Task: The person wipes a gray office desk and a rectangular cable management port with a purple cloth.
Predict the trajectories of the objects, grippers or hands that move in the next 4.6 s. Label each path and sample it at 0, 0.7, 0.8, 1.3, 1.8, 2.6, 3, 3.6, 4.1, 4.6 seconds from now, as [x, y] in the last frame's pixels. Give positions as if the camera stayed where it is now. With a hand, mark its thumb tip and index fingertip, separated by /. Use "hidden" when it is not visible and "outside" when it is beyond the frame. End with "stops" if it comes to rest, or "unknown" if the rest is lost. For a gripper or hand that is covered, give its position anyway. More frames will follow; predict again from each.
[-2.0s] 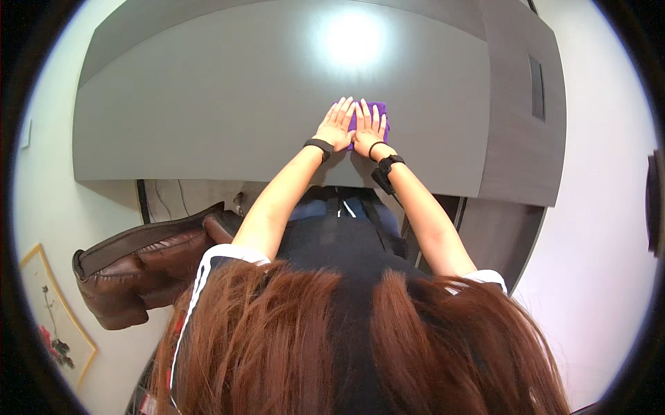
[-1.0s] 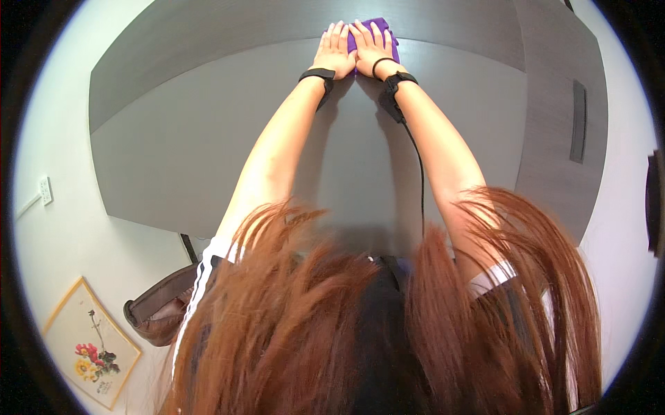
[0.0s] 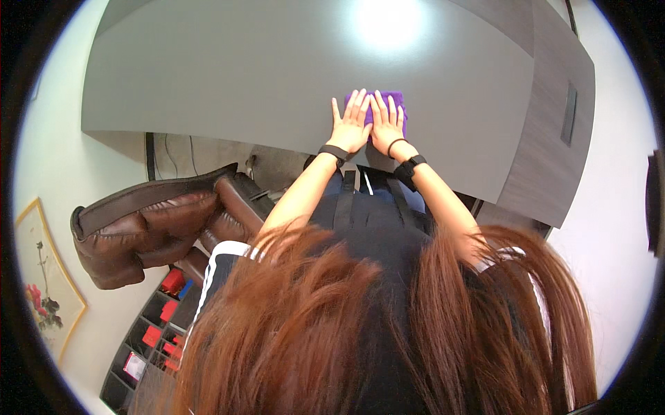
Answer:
purple cloth: [376, 112] [383, 101] [389, 104] [394, 95] [396, 103] [381, 136] [388, 122] [387, 123] [397, 104] [388, 110]
right hand: [373, 127]/[372, 97] [373, 122]/[382, 86] [379, 122]/[387, 86] [382, 109]/[394, 77] [379, 113]/[394, 83] [372, 150]/[376, 120] [382, 138]/[388, 105] [374, 137]/[386, 104] [385, 121]/[396, 87] [379, 126]/[390, 93]

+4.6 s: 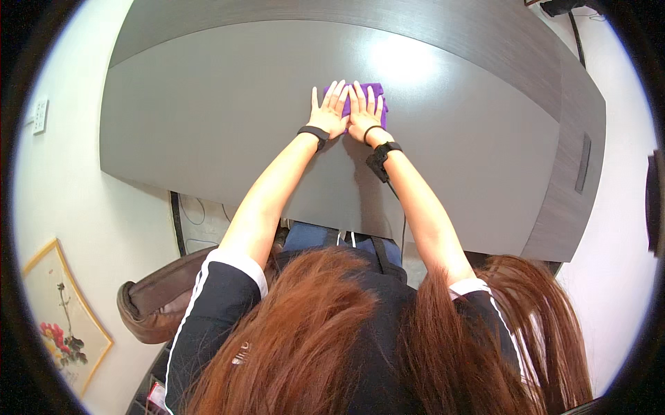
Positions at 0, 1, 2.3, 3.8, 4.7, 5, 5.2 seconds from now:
purple cloth: [355, 105] [345, 98] [436, 162] [437, 152] [426, 140] stops
left hand: [349, 117]/[346, 88] [341, 110]/[336, 83] [435, 175]/[429, 155] [434, 166]/[427, 138] unknown
right hand: [351, 122]/[352, 87] [343, 113]/[341, 82] [435, 178]/[430, 154] [435, 171]/[433, 139] [425, 154]/[425, 128] [432, 155]/[432, 130] [431, 152]/[430, 127]

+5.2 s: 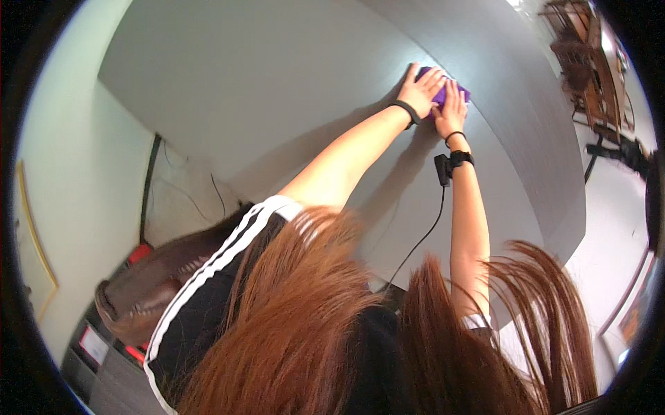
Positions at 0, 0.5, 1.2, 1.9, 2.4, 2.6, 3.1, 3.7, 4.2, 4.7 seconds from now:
purple cloth: [442, 91] [405, 115] [349, 154] [353, 148] [365, 180] [367, 190] [391, 185] [387, 157] [414, 194] [463, 186]
left hand: [433, 101]/[444, 78] [400, 137]/[404, 102] [342, 173]/[335, 144] unknown
right hand: [432, 106]/[448, 81] [398, 137]/[407, 100] [348, 174]/[341, 140] [347, 167]/[353, 130] [358, 191]/[359, 162] [361, 204]/[367, 180] [373, 196]/[396, 174] [364, 166]/[389, 143] [399, 205]/[427, 188] [455, 198]/[474, 187]

